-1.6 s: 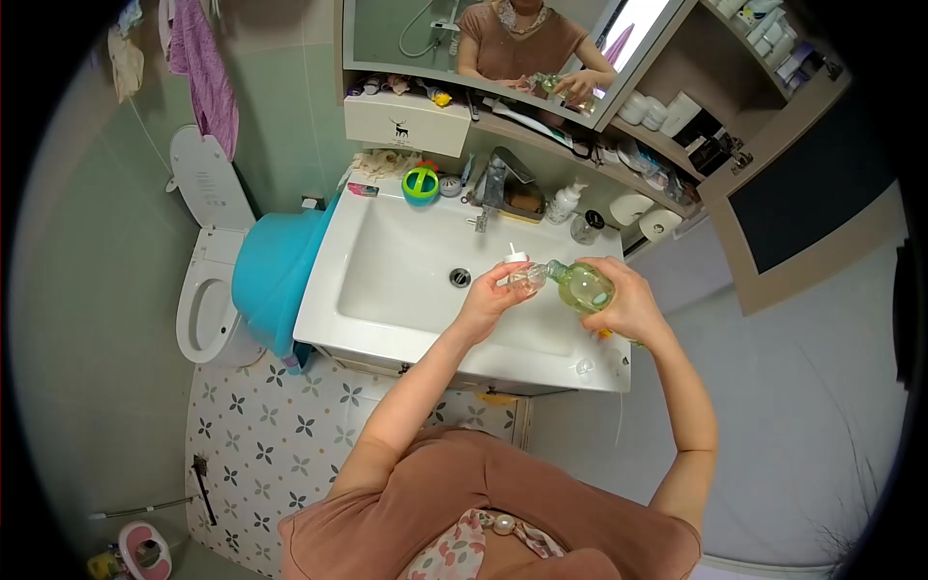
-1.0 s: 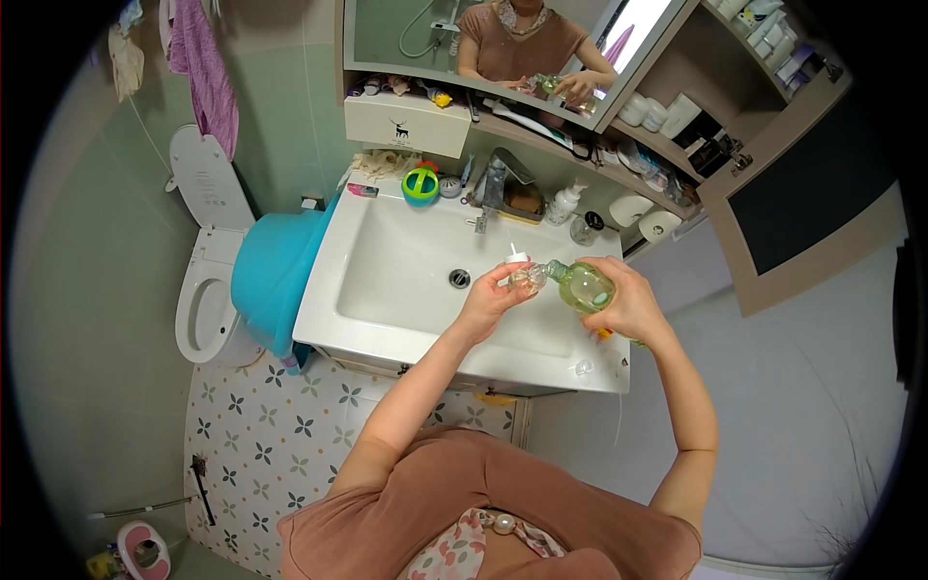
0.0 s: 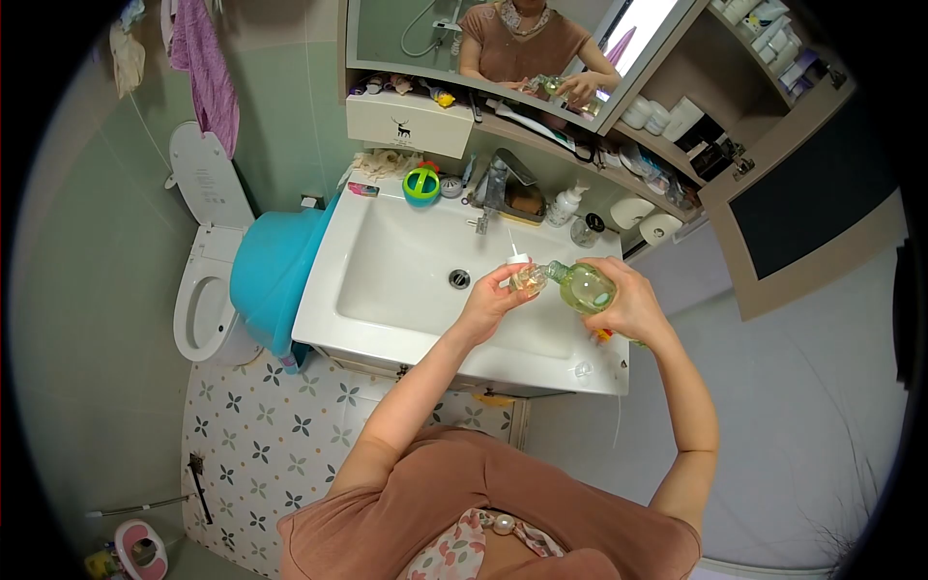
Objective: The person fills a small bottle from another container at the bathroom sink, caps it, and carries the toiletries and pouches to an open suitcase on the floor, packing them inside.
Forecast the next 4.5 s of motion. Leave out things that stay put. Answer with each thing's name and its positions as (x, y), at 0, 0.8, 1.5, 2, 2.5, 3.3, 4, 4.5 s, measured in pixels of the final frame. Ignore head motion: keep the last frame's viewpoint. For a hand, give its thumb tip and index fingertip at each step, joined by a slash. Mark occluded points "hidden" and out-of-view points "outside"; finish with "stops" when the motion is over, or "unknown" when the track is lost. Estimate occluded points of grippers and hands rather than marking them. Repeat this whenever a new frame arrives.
small clear bottle: (528, 278) (531, 278) (507, 307) (542, 312) (533, 314) (525, 317) (530, 325) (539, 333)
small white pump top: (518, 258) (524, 259) (510, 285) (543, 288) (532, 286) (544, 305) (546, 314) (554, 320)
large green bottle: (584, 287) (583, 300) (612, 273) stops
left hand: (530, 290)/(532, 264) (526, 286)/(536, 266) (502, 313)/(510, 293) (529, 318)/(541, 303) (522, 320)/(534, 294) (523, 324)/(532, 307) (531, 330)/(540, 316) (538, 341)/(546, 320)
right hand: (593, 320)/(587, 268) (571, 314)/(578, 264) (605, 267)/(627, 256) (577, 289)/(573, 286) (545, 289)/(535, 290) (553, 322)/(543, 299) (539, 332)/(545, 301) (552, 344)/(560, 311)

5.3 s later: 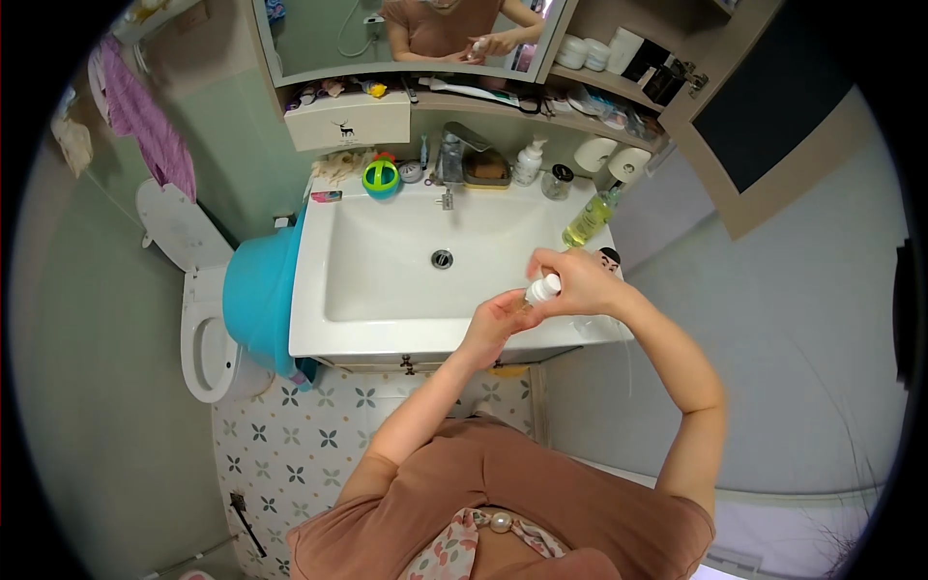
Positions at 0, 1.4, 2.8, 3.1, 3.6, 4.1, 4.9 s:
small clear bottle: (532, 300) (534, 322) (525, 330) stops
small white pump top: (545, 289) (549, 309) (529, 325) stops
trigger spray head with tube: (587, 325) (587, 325) (687, 226) (712, 144) (678, 149) (688, 143) (631, 187)
left hand: (531, 309)/(537, 296) (557, 332)/(544, 318) (532, 344)/(527, 304) (522, 290)/(513, 257) (549, 244)/(545, 212) (597, 228)/(587, 188) (613, 226)/(605, 196)
right hand: (538, 317)/(535, 287) (578, 292)/(583, 275) (679, 235)/(682, 231) (701, 151)/(710, 143) (669, 158)/(676, 151) (678, 150)/(687, 140) (621, 194)/(623, 186)

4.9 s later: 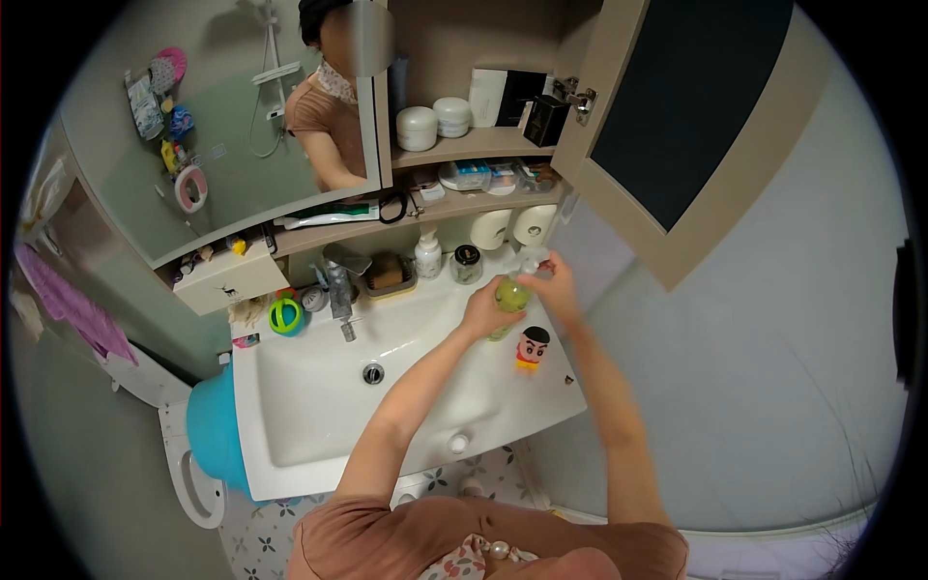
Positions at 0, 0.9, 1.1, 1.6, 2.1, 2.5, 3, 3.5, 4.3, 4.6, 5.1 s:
small clear bottle: (458, 442) (458, 442) (458, 442) (458, 442) (458, 442) (458, 442) (458, 442) (458, 442) (453, 442) (389, 448) (327, 495)
small white pump top: (460, 441) (460, 441) (460, 441) (460, 441) (460, 441) (460, 441) (460, 441) (460, 441) (455, 439) (389, 441) (320, 488)
large green bottle: (509, 302) (487, 335) (481, 351) (469, 369) (456, 367) (425, 336) (531, 135) (509, 87) (496, 123) (496, 123) hidden
trigger spray head with tube: (535, 261) (513, 275) (507, 296) (483, 319) (473, 312) (375, 252) (563, 21) (522, 6) hidden hidden hidden
mirrored cabinet door: (686, 116) (686, 116) (686, 116) (686, 116) (686, 116) (686, 116) (686, 116) (686, 116) (677, 146) (646, 143) (482, 75)
left hand: (523, 315)/(508, 280) (508, 353)/(484, 301) (505, 370)/(482, 316) (489, 395)/(472, 342) (483, 385)/(449, 326) (455, 333)/(414, 311) (437, 353)/(400, 301) (368, 446)/(348, 426) (461, 456)/(456, 435) (405, 457)/(393, 441) (354, 504)/(339, 497)
right hand: (525, 274)/(527, 262) (495, 305)/(490, 272) (492, 329)/(483, 289) (476, 355)/(472, 325) (430, 332)/(438, 337) (440, 360)/(459, 284) (505, 146)/(543, 110) (488, 94)/(525, 69) (739, 230)/(731, 221) (663, 236)/(658, 235) (416, 186)/(416, 132)

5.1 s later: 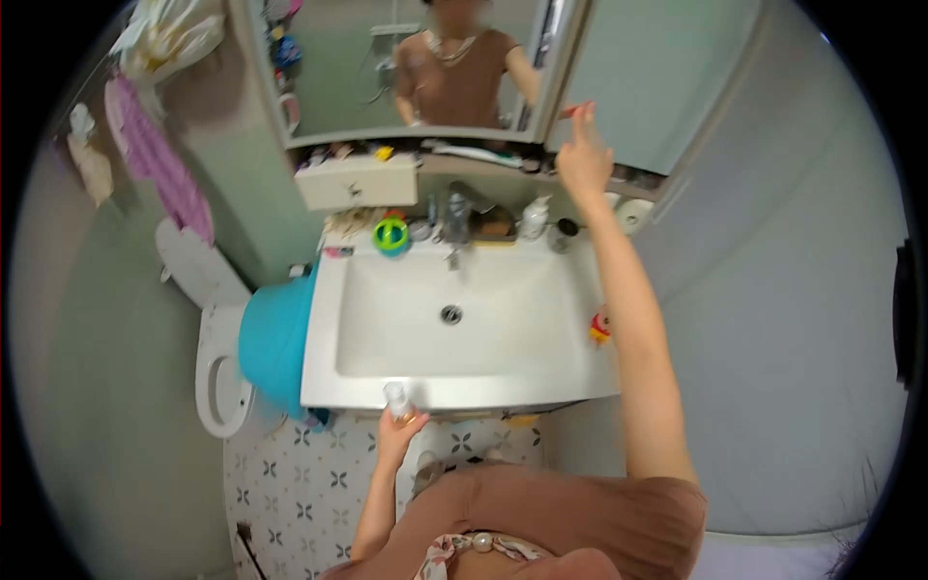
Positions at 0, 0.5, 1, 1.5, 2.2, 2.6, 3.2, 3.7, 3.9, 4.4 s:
small clear bottle: (399, 405) (423, 408) outside outside hidden outside outside outside outside outside
small white pump top: (396, 394) (422, 392) outside outside hidden outside outside outside outside outside
mirrored cabinet door: (652, 84) (616, 112) hidden hidden hidden hidden hidden hidden hidden hidden
left hand: (427, 417)/(412, 408) (441, 430)/(439, 408) outside outside outside (755, 570)/(750, 575) (774, 566)/(771, 566) outside outside outside
right hand: (571, 146)/(583, 107) (516, 233)/(514, 211) outside unknown

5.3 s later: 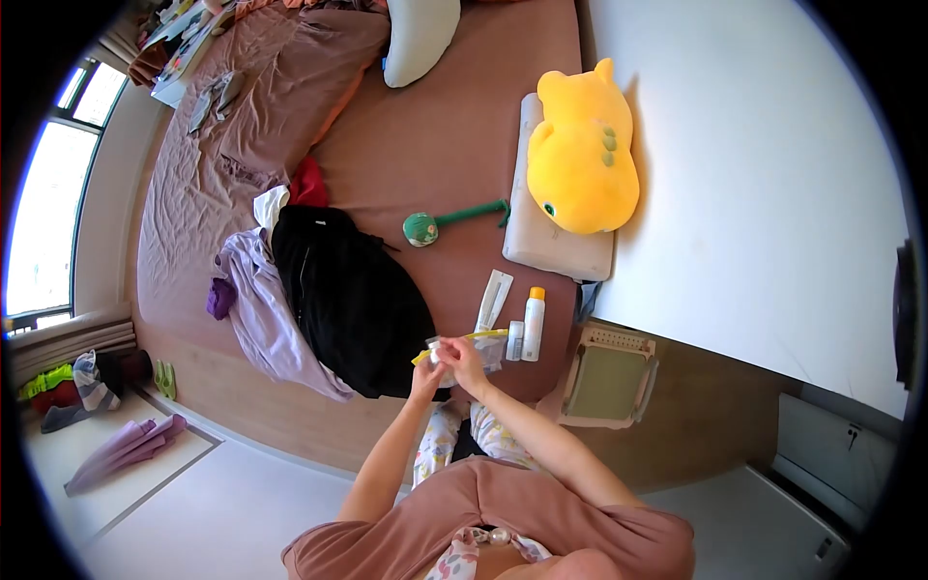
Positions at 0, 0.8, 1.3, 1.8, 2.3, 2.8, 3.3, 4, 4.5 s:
small clear bottle: (439, 354) (502, 317) (477, 333) (455, 484) outside (748, 570) (815, 502) (855, 443) (854, 438)
clear pouch with yellow zipper: (473, 354) (486, 362) (480, 377) (467, 513) outside outside (796, 519) (841, 458) (844, 441)
flat white packet: (494, 299) (497, 293) (481, 311) (483, 450) (632, 567) (754, 554) (815, 494) (854, 439) (854, 438)
white spray can with yellow cap: (534, 323) (529, 313) (525, 319) (587, 450) outside outside (789, 564) (841, 523) (839, 525)
short white bottle: (515, 341) (513, 334) (523, 348) (593, 495) outside outside (778, 568) (836, 518) (834, 520)
left hand: (444, 357)/(444, 355) (507, 331)/(489, 316) (488, 341)/(485, 341) (472, 514)/(480, 489) outside outside/(741, 570) (810, 511)/(811, 505) (852, 449)/(853, 446) (852, 443)/(853, 440)
right hand: (439, 349)/(442, 340) (506, 337)/(544, 318) (520, 338)/(518, 322) (602, 516)/(581, 435) outside outside (783, 572)/(789, 559) (836, 517)/(840, 528) (838, 514)/(839, 528)

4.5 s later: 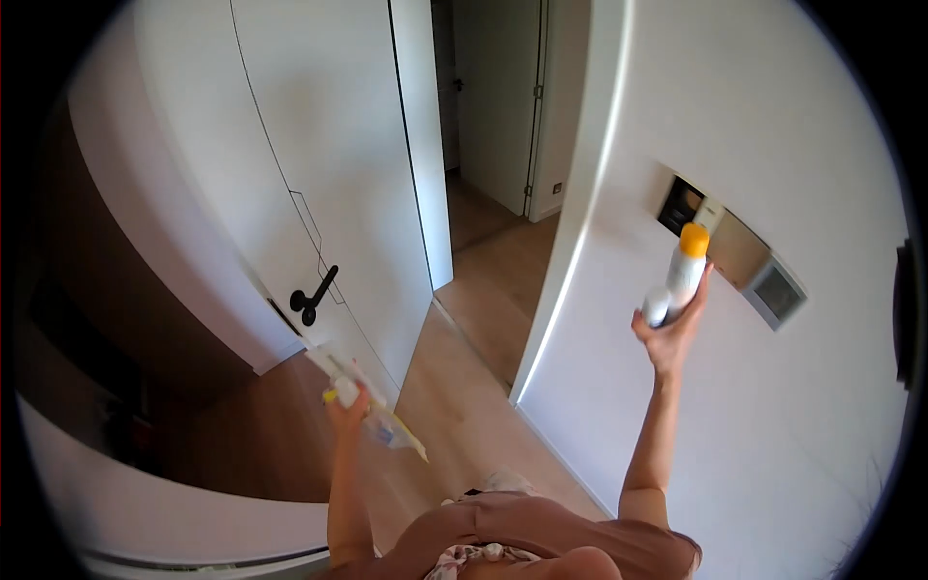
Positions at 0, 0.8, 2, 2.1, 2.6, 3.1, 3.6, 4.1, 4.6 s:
small clear bottle: (347, 391) (325, 279) (361, 255) (383, 229) (483, 124) (474, 53) (525, 56) (572, 55) (635, 66)
clear pouch with yellow zipper: (389, 428) (359, 278) (377, 239) (388, 217) (455, 124) (454, 56) (526, 59) (582, 62) (639, 70)
flat white packet: (341, 370) (321, 269) (349, 255) (369, 229) (481, 125) (481, 52) (532, 56) (575, 55) (637, 66)
white spray can with yellow cap: (686, 270) (422, 134) (361, 109) (361, 108) (381, 82) (459, 28) (577, 48) (625, 53) (669, 82)
short white bottle: (657, 306) (422, 160) (381, 116) (382, 113) (393, 87) (446, 36) (564, 51) (620, 54) (665, 82)
white door with black handle: (319, 196) (282, 179) (273, 155) (283, 131) (283, 131) hidden hidden hidden hidden
left hand: (364, 391)/(348, 375) (338, 271)/(331, 270) (361, 248)/(354, 256) (380, 221)/(374, 231) (471, 123)/(474, 128) (471, 52)/(474, 54) (530, 57)/(530, 57) (577, 57)/(577, 57) (638, 67)/(638, 68)
right hand: (643, 312)/(704, 268) (415, 166)/(422, 132) (385, 116)/(357, 115) (386, 113)/(357, 114) (400, 83)/(376, 87) (448, 33)/(463, 34) (561, 46)/(578, 54) (617, 51)/(625, 56) (664, 79)/(666, 85)

